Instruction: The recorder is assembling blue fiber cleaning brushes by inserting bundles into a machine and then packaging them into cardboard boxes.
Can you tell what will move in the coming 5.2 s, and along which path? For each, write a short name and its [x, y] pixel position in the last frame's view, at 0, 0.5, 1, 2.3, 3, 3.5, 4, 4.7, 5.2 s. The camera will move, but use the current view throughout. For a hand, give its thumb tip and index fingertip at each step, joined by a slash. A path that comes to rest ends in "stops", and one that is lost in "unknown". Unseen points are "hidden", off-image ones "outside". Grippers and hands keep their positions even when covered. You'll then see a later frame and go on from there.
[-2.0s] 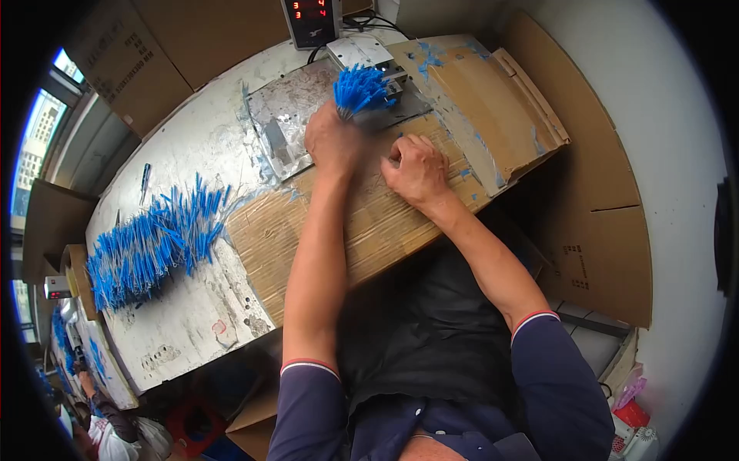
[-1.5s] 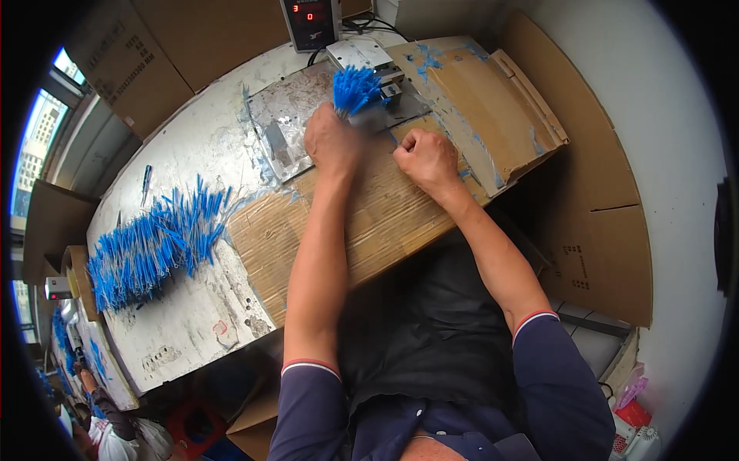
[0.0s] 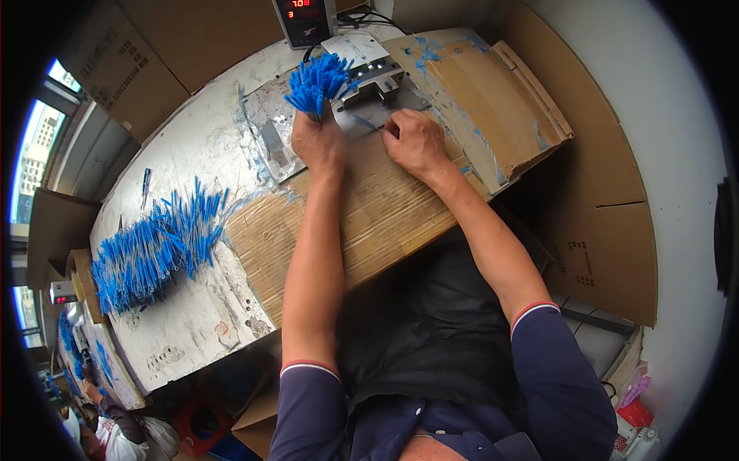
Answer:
bundle of blue wire-stem brushes: [316, 90] [318, 88] [317, 87] [345, 96] [331, 141] [323, 152] [306, 158] [339, 134] [344, 136]
single blue brush: [369, 124] [384, 103] [381, 99] hidden hidden hidden hidden hidden hidden
left hand: [328, 100]/[321, 99] [326, 101]/[320, 101] [325, 100]/[321, 103] [335, 118]/[334, 113] [347, 146]/[347, 142] [347, 146]/[340, 140] [343, 145]/[335, 141] [347, 138]/[339, 132] [341, 147]/[333, 144]
right hand: [385, 129]/[392, 127] [392, 115]/[396, 118] [388, 109]/[392, 113] [395, 92]/[397, 107] [371, 82]/[348, 95] [315, 155]/[313, 128] [292, 178]/[288, 144] [299, 110]/[294, 106] [312, 139]/[324, 102]

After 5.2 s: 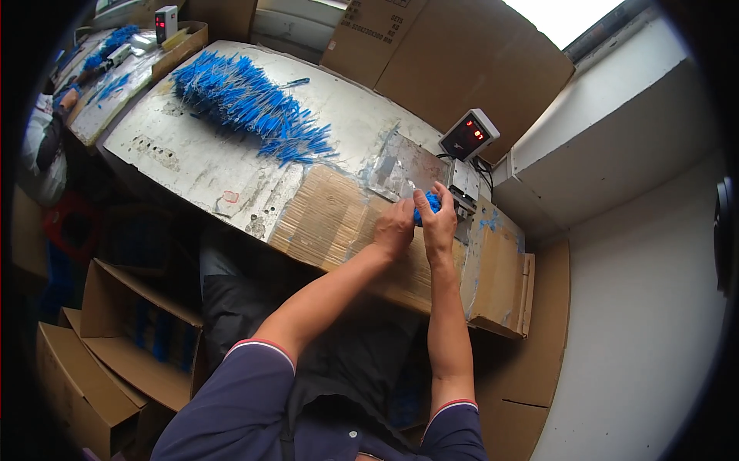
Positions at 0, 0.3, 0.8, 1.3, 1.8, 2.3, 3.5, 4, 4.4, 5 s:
bundle of blue wire-stem brushes: [424, 210] [427, 221] [414, 227] [245, 122] [117, 72] [86, 47] [233, 230] [286, 265] [291, 260] [148, 125]
left hand: [411, 213]/[411, 207] [415, 221]/[418, 214] [388, 233]/[394, 224] [216, 128]/[216, 126] [110, 95]/[98, 97] [91, 65]/[77, 77] [243, 256]/[245, 264] [289, 298]/[292, 312] [295, 297]/[287, 288] [138, 144]/[127, 140]
right hand: [419, 191]/[436, 185] [435, 204]/[435, 204] [436, 214]/[430, 208] [430, 216]/[417, 212] [406, 218]/[403, 219] [407, 217]/[404, 217] [294, 236]/[284, 214] [294, 269]/[277, 223] [280, 259]/[290, 230] [334, 217]/[359, 193]

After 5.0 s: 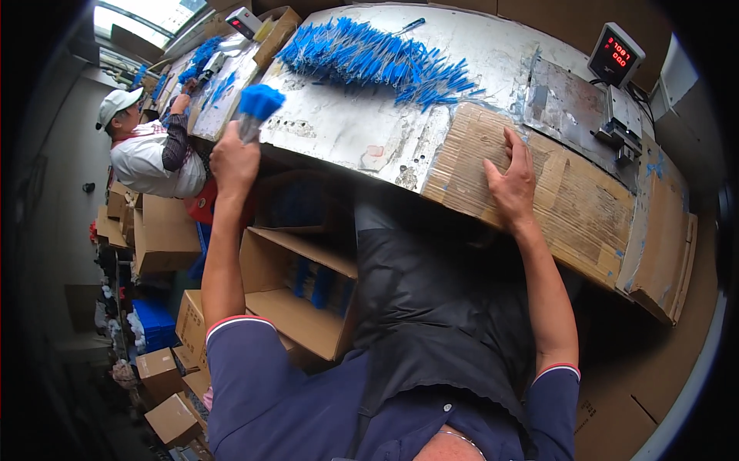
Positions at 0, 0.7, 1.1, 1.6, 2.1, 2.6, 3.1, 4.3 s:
bundle of blue wire-stem brushes: [256, 113] [276, 157] [261, 140] [271, 145] [262, 140] [435, 232] [472, 238] [456, 257]
left hand: [253, 132]/[241, 132] [242, 150]/[233, 155] [251, 157]/[243, 158] [244, 146]/[235, 147] [271, 157]/[263, 159] [447, 266]/[444, 277] [448, 264]/[449, 266] [432, 240]/[445, 240]
right hand: [484, 158]/[506, 128] [480, 153]/[483, 149] [479, 157]/[481, 156] [486, 157]/[488, 155] [486, 150]/[488, 147] [427, 242]/[421, 222] [457, 235]/[456, 230] [455, 255]/[450, 242]

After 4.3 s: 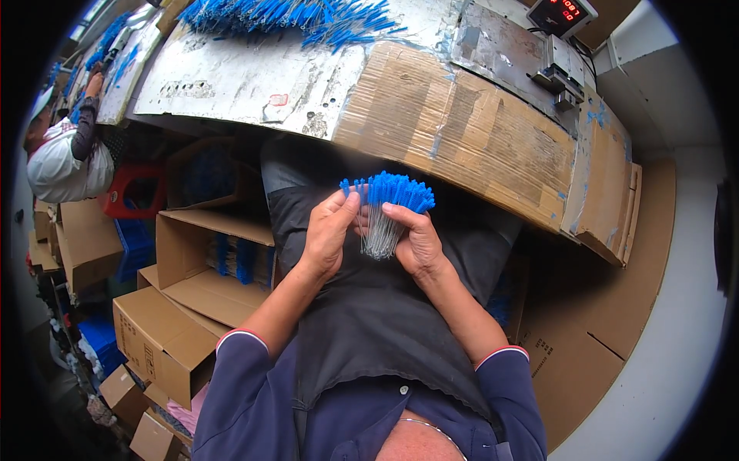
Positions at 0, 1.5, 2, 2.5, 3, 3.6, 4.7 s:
bundle of blue wire-stem brushes: [386, 209] [376, 217] [381, 219] stops
left hand: [356, 193]/[370, 191] [364, 207]/[368, 195] [365, 208]/[372, 196] [361, 213]/[363, 201] [374, 216]/[375, 199] [374, 217]/[368, 198] [366, 212]/[362, 193]
right hand: [384, 206]/[377, 192] [376, 226]/[379, 204] [386, 223]/[386, 203] [381, 223]/[383, 206] [374, 229]/[375, 214] [378, 229]/[379, 217] [390, 222]/[391, 212]

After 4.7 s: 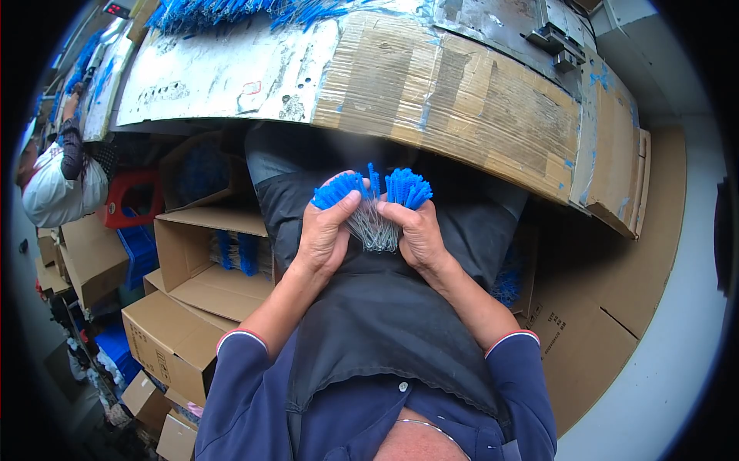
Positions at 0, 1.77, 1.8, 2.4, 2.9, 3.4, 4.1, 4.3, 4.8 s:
left hand: [356, 195]/[351, 175] [371, 209]/[357, 177] [372, 210]/[358, 177] [367, 203]/[348, 168] [373, 207]/[361, 175] [363, 202]/[351, 180] [370, 207]/[355, 177] [365, 204]/[351, 177] [372, 210]/[357, 173]
right hand: [382, 204]/[382, 193] [376, 223]/[366, 204] [377, 224]/[366, 205] [384, 220]/[382, 198] [383, 217]/[381, 199] [378, 217]/[373, 192] [378, 218]/[373, 198] [384, 213]/[380, 197] [379, 217]/[372, 198]

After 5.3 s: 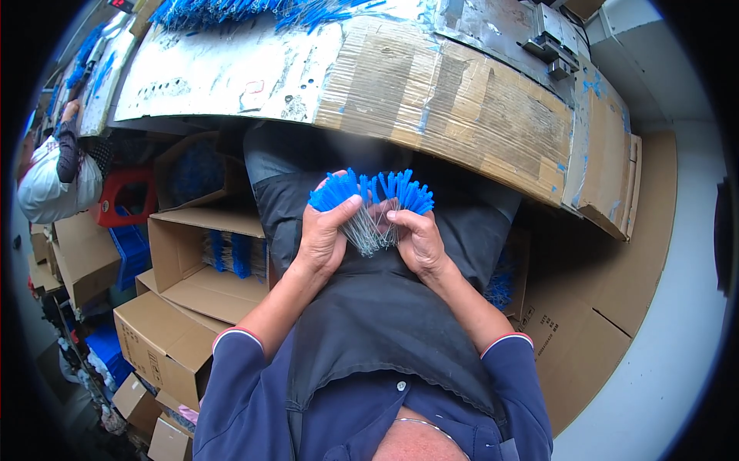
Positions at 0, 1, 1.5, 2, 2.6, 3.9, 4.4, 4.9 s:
bundle of blue wire-stem brushes: [369, 207] [367, 215] [363, 211] [364, 210] [363, 209] [358, 228] [360, 248] [363, 248]
left hand: [358, 200]/[345, 173] [374, 211]/[360, 177] [358, 202]/[347, 177] [355, 201]/[354, 181] [355, 202]/[355, 184] [327, 200]/[354, 168] [379, 222]/[391, 219] [397, 224]/[407, 224]
right hand: [395, 212]/[385, 199] [365, 225]/[366, 219] [378, 218]/[373, 211] [378, 218]/[372, 207] [381, 213]/[372, 206] [354, 258]/[343, 242] [351, 266]/[342, 251] [349, 267]/[342, 250]

